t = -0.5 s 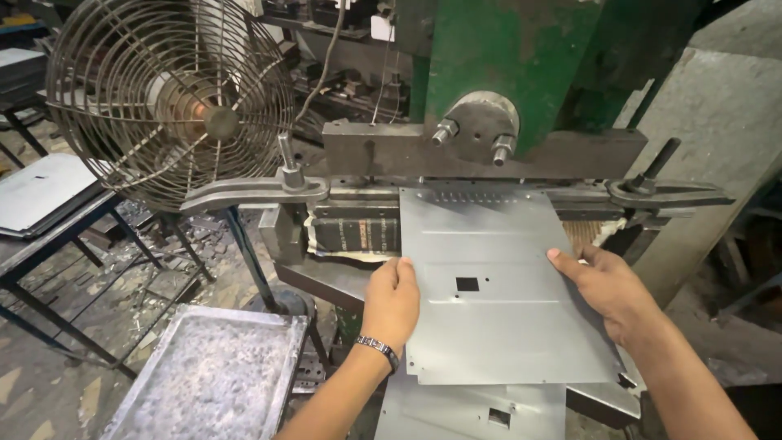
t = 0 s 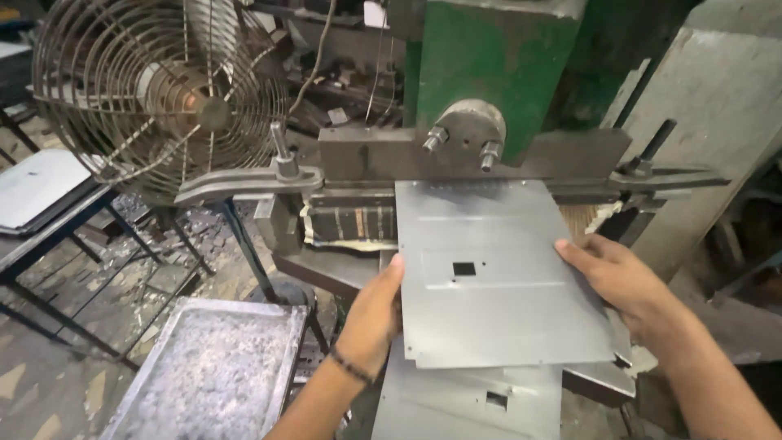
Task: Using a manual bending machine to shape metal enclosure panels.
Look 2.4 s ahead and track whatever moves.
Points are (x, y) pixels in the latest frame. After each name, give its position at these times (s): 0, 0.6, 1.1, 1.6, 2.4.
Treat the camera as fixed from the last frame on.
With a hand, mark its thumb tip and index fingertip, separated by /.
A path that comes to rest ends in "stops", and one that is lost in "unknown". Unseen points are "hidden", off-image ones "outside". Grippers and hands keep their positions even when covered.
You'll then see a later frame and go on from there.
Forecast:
grey metal enclosure panel with vents and square cutout: (492, 273) (401, 386) (474, 267) (478, 265) (472, 350)
left hand: (397, 272)/(421, 278) (373, 311)/(376, 320) (409, 271)/(419, 279) (412, 263)/(425, 269) (389, 373)/(385, 349)
right hand: (559, 248)/(561, 259) (482, 418)/(513, 358) (546, 271)/(529, 283) (545, 260)/(533, 271) (577, 376)/(590, 369)

